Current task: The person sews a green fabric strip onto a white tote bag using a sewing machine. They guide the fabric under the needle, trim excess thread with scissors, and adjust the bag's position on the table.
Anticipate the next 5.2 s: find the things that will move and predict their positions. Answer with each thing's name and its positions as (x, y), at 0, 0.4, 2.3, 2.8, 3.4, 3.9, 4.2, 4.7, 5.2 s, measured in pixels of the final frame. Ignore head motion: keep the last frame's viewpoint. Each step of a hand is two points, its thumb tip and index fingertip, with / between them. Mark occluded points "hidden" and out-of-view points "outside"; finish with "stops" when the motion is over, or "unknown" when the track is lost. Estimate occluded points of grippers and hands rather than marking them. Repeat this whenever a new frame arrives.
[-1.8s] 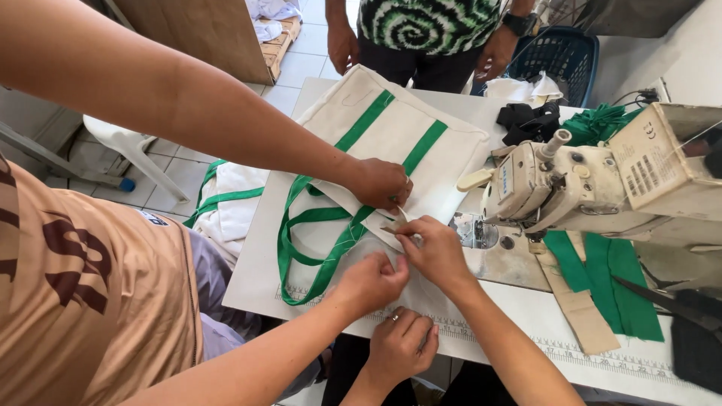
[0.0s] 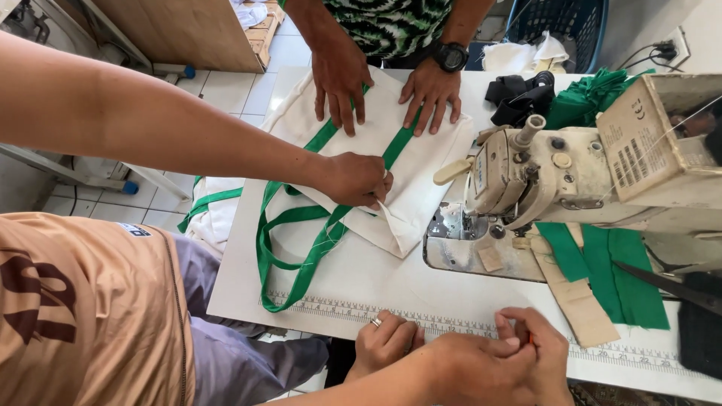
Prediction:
orange thread snips: (530, 336) (562, 333) hidden hidden hidden hidden hidden hidden hidden
left hand: (415, 251)/(410, 245) (376, 206)/(376, 204) (419, 330)/(413, 332) (421, 332)/(413, 330) (422, 333)/(415, 332) (423, 334)/(416, 331) (424, 333)/(416, 331) (423, 334)/(415, 332) (421, 333)/(411, 336)
right hand: (503, 327)/(499, 316) (562, 314)/(554, 304) (518, 309)/(522, 299) stops

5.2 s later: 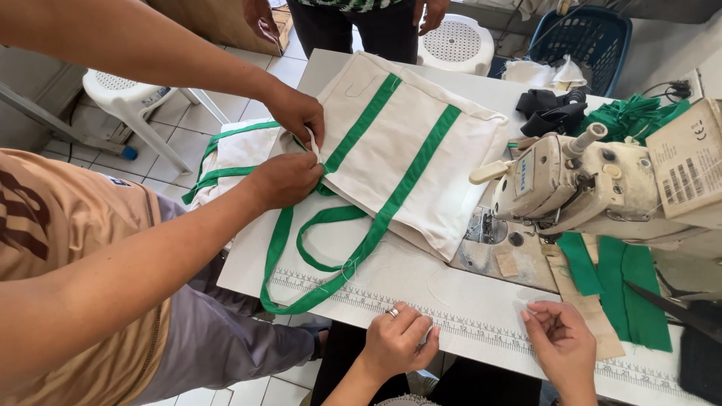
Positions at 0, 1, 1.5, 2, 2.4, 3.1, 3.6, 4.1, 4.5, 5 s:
white tote bag with green handles: (397, 152) (397, 152) (397, 152) (397, 152) (397, 152) (397, 152) (397, 152) (397, 152) (397, 152) (355, 196)
orange thread snips: hidden hidden hidden (313, 275) (313, 270) (474, 367) (679, 333) (714, 327) outside outside
left hand: (436, 328)/(424, 330) (436, 328)/(424, 330) (417, 340)/(410, 338) (387, 341)/(380, 314) (322, 290)/(323, 271) (463, 353)/(458, 352) (391, 260)/(376, 222) (379, 292)/(371, 263) (326, 281)/(317, 265) (306, 260)/(307, 252)
right hand: (527, 315)/(531, 308) (528, 315)/(531, 308) (527, 316)/(530, 310) (530, 316)/(526, 311) (520, 320)/(515, 314) (471, 378)/(466, 344) (677, 334)/(677, 318) (721, 331)/outside (719, 346)/outside (621, 344)/(616, 334)

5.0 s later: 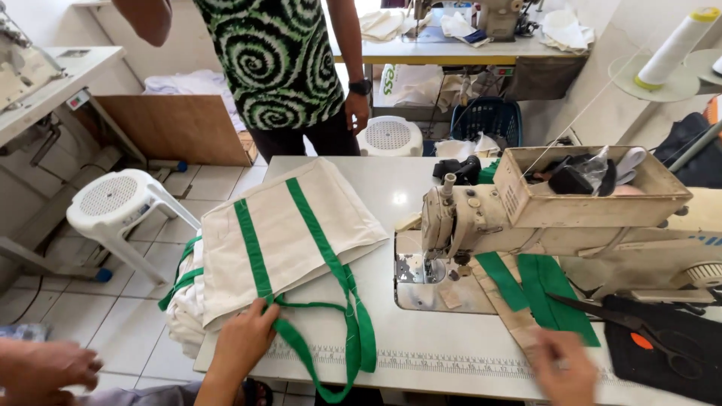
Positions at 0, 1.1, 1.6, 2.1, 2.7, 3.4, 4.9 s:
white tote bag with green handles: (288, 242) (261, 315) (286, 313) (279, 309) (263, 310) (274, 326) (301, 329)
green fabric strip: (502, 281) (502, 281) (502, 281) (502, 281) (502, 281) (502, 281) (550, 332)
left hand: (273, 324)/(273, 316) (223, 347)/(234, 353) (243, 324)/(221, 327) (332, 308)/(331, 268) (306, 285)/(304, 269) (338, 327)/(345, 297) (435, 402)/(442, 383)
right hand: (543, 340)/(536, 331) (363, 335)/(352, 312) (350, 364)/(335, 341) (379, 391)/(360, 362) (404, 366)/(399, 362) (362, 329)/(358, 296) (568, 357)/(590, 363)

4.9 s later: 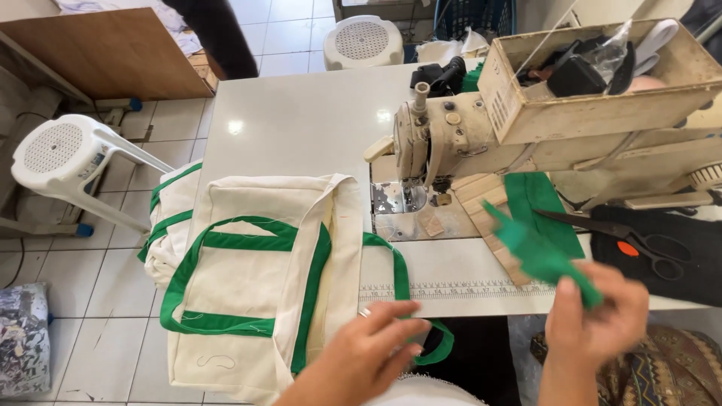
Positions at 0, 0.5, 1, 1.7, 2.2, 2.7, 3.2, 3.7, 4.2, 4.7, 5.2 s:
green fabric strip: (541, 257) (473, 295) (478, 265) (457, 303) (440, 299) (425, 288) (414, 290) (399, 300) (395, 310) (400, 316) (392, 319)
left hand: (415, 342)/(421, 323) (434, 347)/(430, 306) (425, 332)/(404, 281) (453, 303)/(449, 292) (423, 278)/(425, 289) (405, 273)/(393, 274) (406, 285)/(401, 263) (384, 281)/(391, 282) (378, 289)/(379, 274) (389, 296)/(388, 285) (385, 298)/(384, 292)
right hand: (560, 280)/(582, 284) (522, 265)/(534, 261) (557, 224)/(567, 223) (455, 292)/(450, 288) (449, 288)/(445, 262) (425, 284)/(424, 286) (412, 284)/(408, 280) (399, 292)/(401, 273) (401, 288)/(405, 284) (401, 285)/(399, 287) (394, 295)/(395, 296)

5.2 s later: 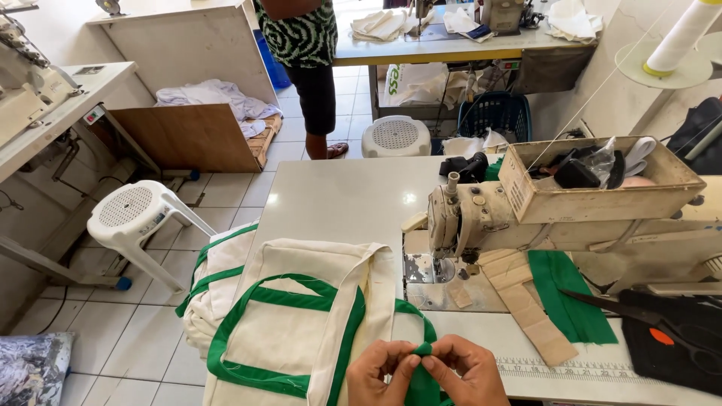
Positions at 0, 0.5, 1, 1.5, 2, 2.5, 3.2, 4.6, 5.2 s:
green fabric strip: (422, 378) (422, 372) (426, 378) (429, 392) (429, 392) (432, 398) (404, 380) (391, 381) (394, 366)
left hand: (417, 353)/(415, 349) (416, 350)/(416, 355) (420, 345)/(423, 352) (423, 360)/(427, 364) (422, 364)/(426, 364) (425, 372)/(423, 367) (391, 360)/(389, 356) (385, 351)/(385, 349) (386, 333)/(386, 333)
right hand: (424, 356)/(424, 358) (421, 357)/(429, 362) (431, 353)/(434, 348) (434, 354)/(432, 358) (435, 361)/(428, 352) (433, 368)/(427, 360) (413, 351)/(407, 343) (386, 268)/(365, 267) (385, 275)/(377, 275)

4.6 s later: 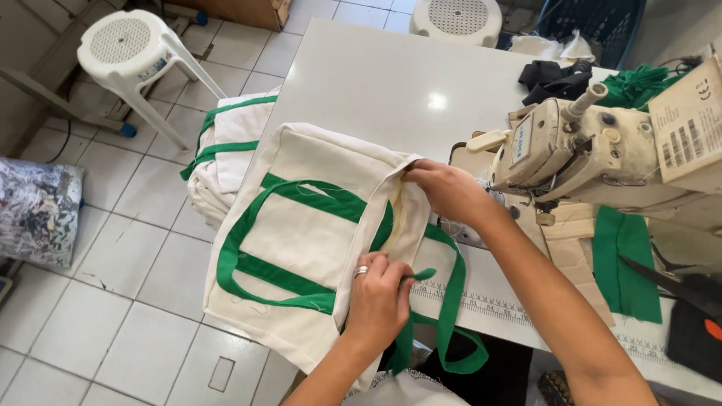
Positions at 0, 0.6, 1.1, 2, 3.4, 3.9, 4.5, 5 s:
white tote bag with green handles: (314, 248) (322, 246) (322, 244) (320, 243) (320, 236) (322, 237) (322, 233) (324, 232)
green fabric strip: (408, 310) (413, 294) (416, 298) (419, 297) (411, 294) (407, 297) stops
left hand: (408, 279)/(408, 277) (411, 259)/(411, 259) (414, 260)/(414, 259) (413, 262)/(415, 260) (405, 263)/(404, 262) stops
right hand: (426, 186)/(401, 179) (422, 193)/(412, 191) (425, 189)/(420, 190) (423, 190)/(422, 195) (419, 190)/(422, 185) (416, 194)/(424, 176) (417, 195)/(430, 179) (432, 227)/(436, 193)

